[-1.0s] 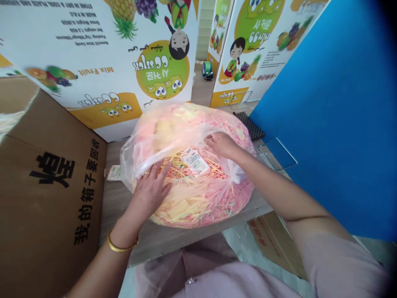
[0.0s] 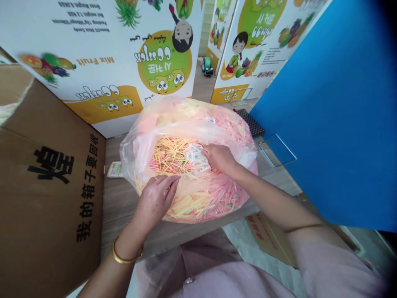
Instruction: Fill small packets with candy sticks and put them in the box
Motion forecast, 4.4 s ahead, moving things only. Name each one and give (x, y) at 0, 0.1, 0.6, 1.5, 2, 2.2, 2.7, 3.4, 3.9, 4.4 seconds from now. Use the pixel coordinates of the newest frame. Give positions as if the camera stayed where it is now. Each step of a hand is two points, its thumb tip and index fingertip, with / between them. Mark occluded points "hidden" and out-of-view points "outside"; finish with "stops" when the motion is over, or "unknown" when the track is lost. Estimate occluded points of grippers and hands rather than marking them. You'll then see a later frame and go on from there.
small white printed packet: (196, 154) (197, 153) (167, 182) (154, 188) (159, 193) (156, 196) (169, 186) (179, 164) (179, 166) (184, 166)
bunch of yellow and orange candy sticks: hidden hidden hidden hidden hidden hidden (170, 140) (196, 144) (191, 157) (201, 146)
left hand: (177, 183)/(180, 180) (177, 177)/(181, 172) (168, 179)/(170, 170) (150, 187)/(154, 180) (156, 193)/(161, 187) (154, 196)/(159, 190) (165, 187)/(171, 183) (179, 166)/(181, 171) (177, 167)/(183, 167) (180, 169)/(184, 168)
right hand: (203, 151)/(206, 155) (206, 149)/(207, 153) (185, 156)/(187, 159) (145, 146)/(144, 150) (132, 150)/(134, 156) unknown

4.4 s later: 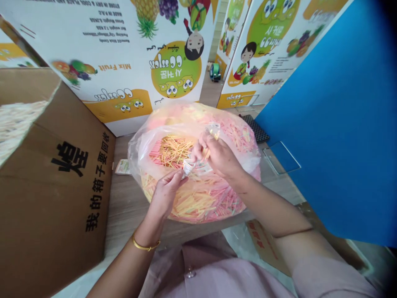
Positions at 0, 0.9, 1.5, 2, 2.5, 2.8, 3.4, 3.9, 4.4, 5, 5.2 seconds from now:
small white printed packet: (189, 166) (192, 165) (187, 168) (187, 167) (179, 169) (175, 171) (184, 170) (220, 120) hidden hidden hidden
bunch of yellow and orange candy sticks: (207, 149) (198, 152) (189, 158) (187, 168) (179, 170) (176, 172) (185, 173) (220, 123) hidden hidden hidden
left hand: (186, 169)/(189, 169) (188, 168)/(192, 167) (184, 166)/(187, 163) (185, 169)/(184, 169) (183, 171)/(181, 166) (180, 172)/(178, 168) (185, 174)/(185, 166) (183, 174)/(185, 171) (172, 179)/(173, 168) (174, 182)/(174, 177) (187, 186)/(184, 176)
right hand: (205, 127)/(204, 149) (193, 136)/(187, 152) (186, 147)/(176, 157) (185, 150)/(186, 154) (178, 151)/(178, 154) (180, 139)/(178, 132) (180, 166)/(179, 167) (223, 112)/(220, 115) (188, 147)/(191, 153) (203, 155)/(209, 154) (204, 159)/(207, 156)

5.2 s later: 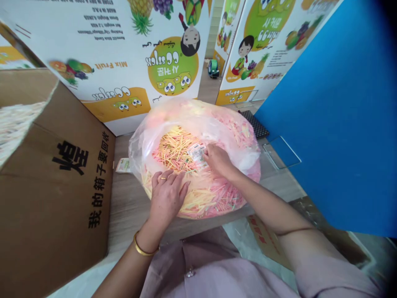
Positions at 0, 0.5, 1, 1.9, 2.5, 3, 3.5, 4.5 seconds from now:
small white printed packet: (198, 153) (199, 153) (187, 167) (159, 180) (174, 175) (172, 178) (171, 175) (184, 166)
left hand: (186, 182)/(184, 173) (189, 171)/(193, 165) (187, 168)/(190, 167) (163, 178)/(163, 173) (175, 173)/(178, 172) (172, 177)/(175, 176) (177, 174)/(180, 172) (182, 169)/(186, 170)
right hand: (204, 155)/(206, 152) (207, 147)/(205, 145) (188, 162)/(190, 164) (150, 148)/(148, 152) (181, 149)/(186, 158) unknown

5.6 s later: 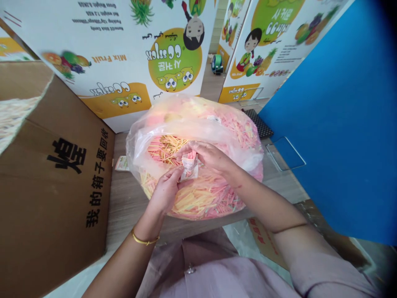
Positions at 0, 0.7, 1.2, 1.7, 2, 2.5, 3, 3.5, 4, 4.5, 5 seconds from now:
small white printed packet: (190, 167) (188, 170) (186, 165) (184, 165) (185, 165) (182, 170) (180, 171) (178, 169) (219, 117) hidden hidden
bunch of pink candy sticks: (192, 156) (189, 170) (187, 169) (183, 167) (183, 170) (182, 174) (181, 174) (179, 173) (220, 119) hidden hidden
left hand: (186, 167)/(189, 167) (189, 169)/(189, 168) (185, 172)/(185, 171) (184, 174)/(186, 173) (184, 174)/(186, 170) (182, 173)/(184, 168) (178, 173)/(181, 170) (182, 175)/(181, 170) (183, 176)/(183, 173) (191, 188)/(193, 173) (186, 180)/(187, 170)
right hand: (188, 144)/(178, 155) (189, 149)/(181, 153) (191, 151)/(184, 150) (190, 152)/(189, 155) (189, 155)/(194, 162) (187, 161)/(186, 161) (184, 156)/(185, 157) (176, 168)/(179, 168) (218, 113)/(218, 114) (204, 152)/(207, 153) (211, 147)/(209, 149)

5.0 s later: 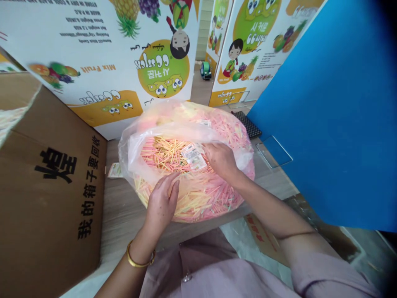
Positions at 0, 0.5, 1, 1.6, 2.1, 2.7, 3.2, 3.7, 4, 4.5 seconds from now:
small white printed packet: (193, 155) (167, 182) (167, 182) (174, 173) (174, 170) (172, 170) (180, 170) stops
bunch of pink and yellow candy sticks: hidden hidden hidden (188, 154) (187, 158) (190, 165) (190, 160) (190, 154) (190, 157) (184, 161)
left hand: (180, 182)/(180, 172) (166, 180)/(166, 176) (165, 180)/(165, 181) (170, 173)/(173, 171) (173, 171)/(175, 171) (174, 172)/(174, 174) (177, 174)/(182, 172) stops
right hand: (202, 149)/(201, 151) (153, 153)/(154, 156) unknown

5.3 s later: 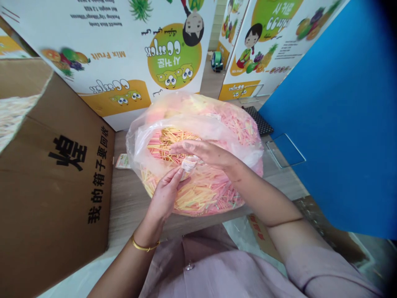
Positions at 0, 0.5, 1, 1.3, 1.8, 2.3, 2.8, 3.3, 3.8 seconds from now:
small white printed packet: (189, 165) (186, 168) (246, 84) (214, 118) hidden hidden hidden hidden hidden
small white printed packet: hidden hidden (203, 150) (203, 150) (198, 150) (198, 148) (174, 177) (174, 173) (179, 168)
bunch of pink and yellow candy sticks: (189, 163) (186, 173) (242, 91) hidden hidden hidden hidden hidden hidden
left hand: (185, 170)/(188, 168) (191, 172)/(188, 162) (188, 171)/(188, 166) (190, 173)/(190, 170) (189, 174)/(190, 171) (184, 170)/(179, 157) (176, 174)/(175, 169) (175, 172)/(176, 169) (180, 168)/(181, 167)
right hand: (180, 146)/(166, 152) (185, 164)/(182, 158) (244, 89)/(239, 91) (217, 113)/(217, 114) (200, 153)/(206, 148) (202, 147)/(206, 156) (152, 146)/(150, 149) (165, 135)/(165, 134) (190, 143)/(196, 147)

